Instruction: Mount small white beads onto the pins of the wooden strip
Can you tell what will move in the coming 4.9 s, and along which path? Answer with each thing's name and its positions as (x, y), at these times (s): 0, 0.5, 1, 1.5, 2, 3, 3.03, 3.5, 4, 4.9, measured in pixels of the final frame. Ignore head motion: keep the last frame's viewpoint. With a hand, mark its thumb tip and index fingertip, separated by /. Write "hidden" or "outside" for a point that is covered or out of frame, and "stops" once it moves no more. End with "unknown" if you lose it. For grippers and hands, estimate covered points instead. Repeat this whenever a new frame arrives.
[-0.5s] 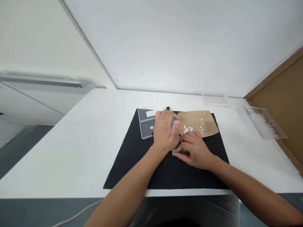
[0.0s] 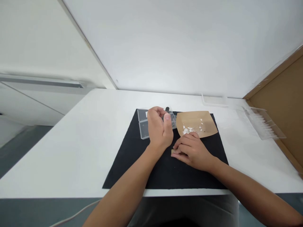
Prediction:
left hand: (166, 113)/(165, 113) (164, 118)/(164, 115) (169, 124)/(167, 126) (167, 125)/(166, 128) (171, 116)/(170, 117) (169, 112)/(169, 113) stops
right hand: (172, 155)/(178, 154) (173, 155)/(178, 154) (173, 155)/(178, 154) (183, 148)/(185, 148) (181, 151)/(183, 151) (181, 152)/(181, 151) (181, 152)/(181, 151) (185, 155)/(187, 152) (186, 151)/(187, 153) (193, 147)/(194, 150)

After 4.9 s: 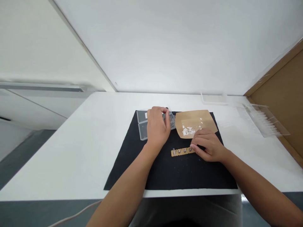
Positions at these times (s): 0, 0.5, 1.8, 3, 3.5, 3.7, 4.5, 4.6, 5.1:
black curved nail file: (161, 122) (161, 122) (161, 122) (162, 120) (177, 112) (194, 122) stops
clear artificial nail tip: hidden hidden (187, 121) (198, 126) (200, 124) (200, 124) (200, 122) (195, 125) (200, 119)
left hand: (167, 113)/(168, 113) (167, 113)/(168, 113) (185, 122)/(187, 120) (168, 120)/(160, 123) (174, 116)/(173, 114) (190, 128)/(190, 124) (192, 127)/(192, 128) (191, 127)/(191, 131) (191, 127)/(189, 133)
right hand: (192, 146)/(194, 149) (191, 148)/(189, 146) (193, 136)/(191, 132) (199, 128)/(199, 129) (200, 127)/(203, 130) (202, 126)/(202, 129) (201, 125)/(202, 129) (198, 126)/(200, 131) (200, 122)/(203, 127)

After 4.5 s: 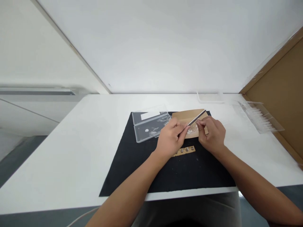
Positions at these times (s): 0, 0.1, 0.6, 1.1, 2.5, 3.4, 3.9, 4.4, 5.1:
left hand: (188, 127)/(189, 128) (188, 127)/(188, 131) (187, 127)/(186, 133) (188, 127)/(186, 134) (190, 128)/(191, 126) stops
right hand: (198, 125)/(199, 129) (195, 126)/(197, 130) (197, 122)/(200, 127) (195, 123)/(199, 127) (202, 122)/(205, 124) (197, 121)/(201, 125) stops

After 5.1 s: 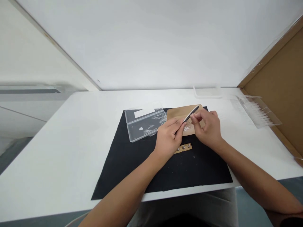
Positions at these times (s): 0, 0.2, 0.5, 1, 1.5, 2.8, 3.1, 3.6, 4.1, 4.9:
black curved nail file: (187, 118) (188, 117) (187, 119) (185, 118) (186, 116) (152, 120) stops
clear artificial nail tip: (191, 115) (191, 114) (191, 116) (189, 116) (187, 120) (187, 126) (190, 126) (191, 127) (190, 129) (183, 137)
left hand: (186, 124)/(190, 123) (186, 123)/(190, 122) (185, 123)/(190, 122) (186, 123)/(189, 123) (184, 121)/(187, 121) (182, 123)/(185, 127) (189, 126)/(189, 126) (191, 128)/(191, 127) (191, 130)/(190, 129) (180, 125)/(173, 123)
right hand: (192, 118)/(196, 124) (191, 117)/(195, 123) (192, 118)/(195, 123) (191, 118)/(194, 123) (189, 120)/(192, 124) (193, 128)/(189, 131) (194, 128)/(191, 132) (192, 128)/(193, 132) (187, 129)/(193, 128) (181, 142)/(186, 136)

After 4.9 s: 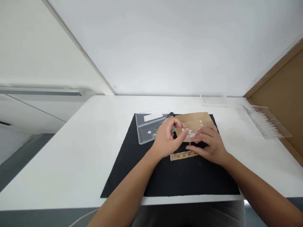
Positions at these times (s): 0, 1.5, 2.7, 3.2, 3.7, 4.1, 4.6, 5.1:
clear artificial nail tip: (189, 143) hidden hidden hidden hidden hidden hidden (179, 152)
left hand: (187, 130)/(181, 129) (180, 127)/(176, 125) (164, 117)/(163, 119) (163, 122)/(162, 122) (169, 125)/(169, 125) (169, 127)/(169, 127) (166, 126)/(167, 127) (185, 124)/(183, 125)
right hand: (187, 147)/(192, 142) (177, 158)/(180, 151) (178, 156)/(183, 155) (177, 156)/(184, 156) (177, 156)/(183, 155) (177, 156)/(183, 155) (178, 156)/(182, 156) (191, 137)/(189, 135)

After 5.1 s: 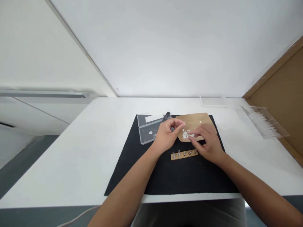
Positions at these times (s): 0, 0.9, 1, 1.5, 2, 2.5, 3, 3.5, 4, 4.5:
black curved nail file: (163, 123) (163, 123) (163, 123) (163, 123) (163, 123) (163, 124) (163, 122) (192, 128) stops
clear artificial nail tip: (185, 124) (195, 131) (196, 132) (197, 132) (194, 134) (198, 128) (196, 129) (199, 127) stops
left hand: (186, 124)/(184, 125) (194, 133)/(194, 130) (195, 136)/(197, 133) (196, 134)/(195, 135) (194, 136)/(194, 138) (165, 123)/(156, 124) (164, 124)/(161, 124) (191, 131)/(192, 128) (192, 130)/(196, 127) (193, 129)/(195, 131)
right hand: (191, 137)/(189, 135) (196, 134)/(195, 134) (197, 134)/(198, 135) (199, 132)/(199, 136) (197, 135)/(194, 134) (200, 130)/(200, 130) (198, 131)/(199, 132) (200, 129)/(201, 130) (199, 128)/(201, 131) (198, 126)/(200, 131)

